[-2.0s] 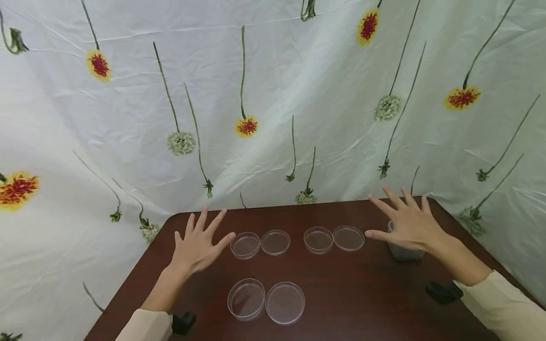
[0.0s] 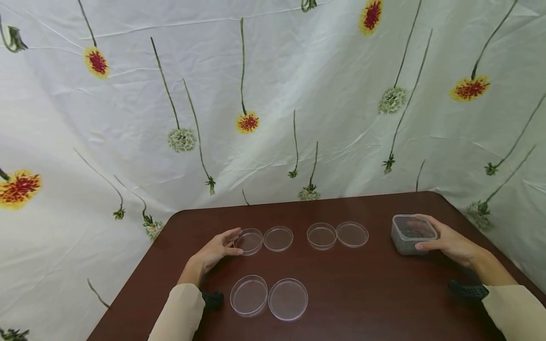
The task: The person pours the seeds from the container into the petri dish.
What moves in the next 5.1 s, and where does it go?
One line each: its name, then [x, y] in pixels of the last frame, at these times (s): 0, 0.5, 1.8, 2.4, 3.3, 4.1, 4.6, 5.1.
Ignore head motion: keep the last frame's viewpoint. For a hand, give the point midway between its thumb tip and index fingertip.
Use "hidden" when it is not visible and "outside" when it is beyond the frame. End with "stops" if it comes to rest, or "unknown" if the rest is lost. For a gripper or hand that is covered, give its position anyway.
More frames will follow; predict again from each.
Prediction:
clear plastic seed container: [414, 234] [396, 222] [328, 205] [307, 206] [273, 208] [259, 211] [255, 214] [254, 216]
right hand: [400, 229] [383, 217] [317, 197] [296, 199] [263, 204] [250, 208] [245, 211] [244, 213]

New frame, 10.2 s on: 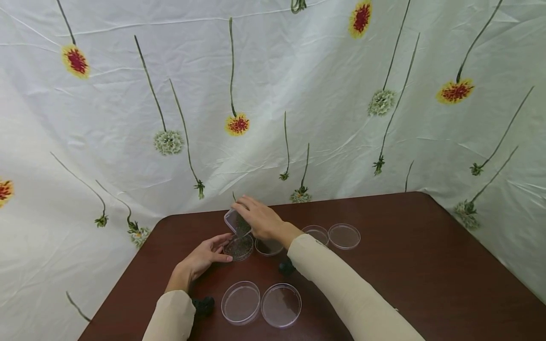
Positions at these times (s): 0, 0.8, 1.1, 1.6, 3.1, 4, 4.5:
clear plastic seed container: [239, 222] [241, 218] [242, 216] [243, 213] [249, 210] [259, 206] [265, 206]
right hand: [231, 217] [233, 213] [232, 212] [234, 210] [239, 204] [248, 199] [255, 199]

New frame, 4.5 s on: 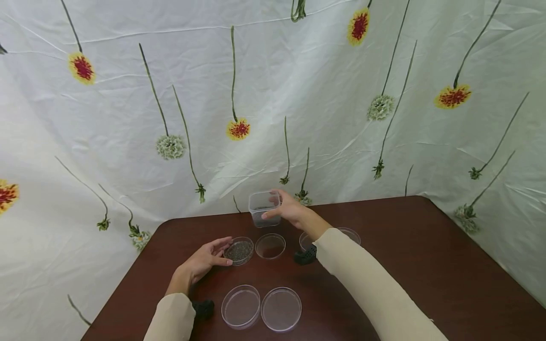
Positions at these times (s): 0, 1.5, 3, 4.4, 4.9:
clear plastic seed container: [265, 209] [302, 202] [331, 202] [369, 211] [390, 217]
right hand: [255, 203] [292, 197] [320, 195] [355, 204] [377, 208]

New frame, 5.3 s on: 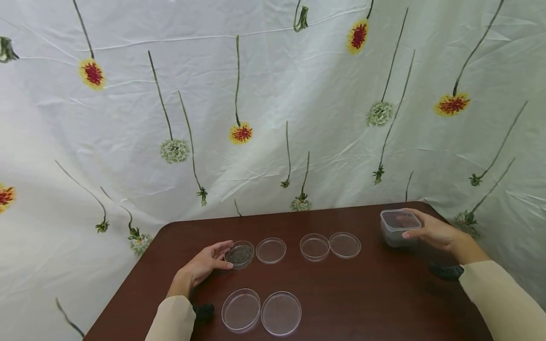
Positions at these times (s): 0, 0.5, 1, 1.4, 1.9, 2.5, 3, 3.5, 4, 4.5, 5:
right hand: [389, 222] [393, 228] [397, 228] [400, 224] [398, 207] [373, 197] unknown

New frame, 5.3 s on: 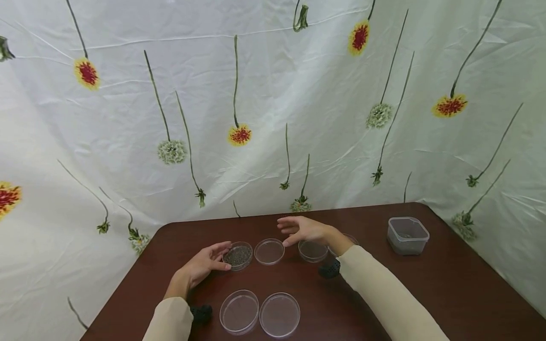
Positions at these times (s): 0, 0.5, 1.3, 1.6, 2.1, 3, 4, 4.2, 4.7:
clear petri dish lid: [269, 251] [269, 251] [268, 252] [267, 252] [267, 251] [260, 245] [250, 245] [245, 246] [239, 251]
right hand: [269, 231] [262, 240] [260, 250] [258, 250] [257, 248] [247, 241] [235, 242] [231, 244] [230, 247]

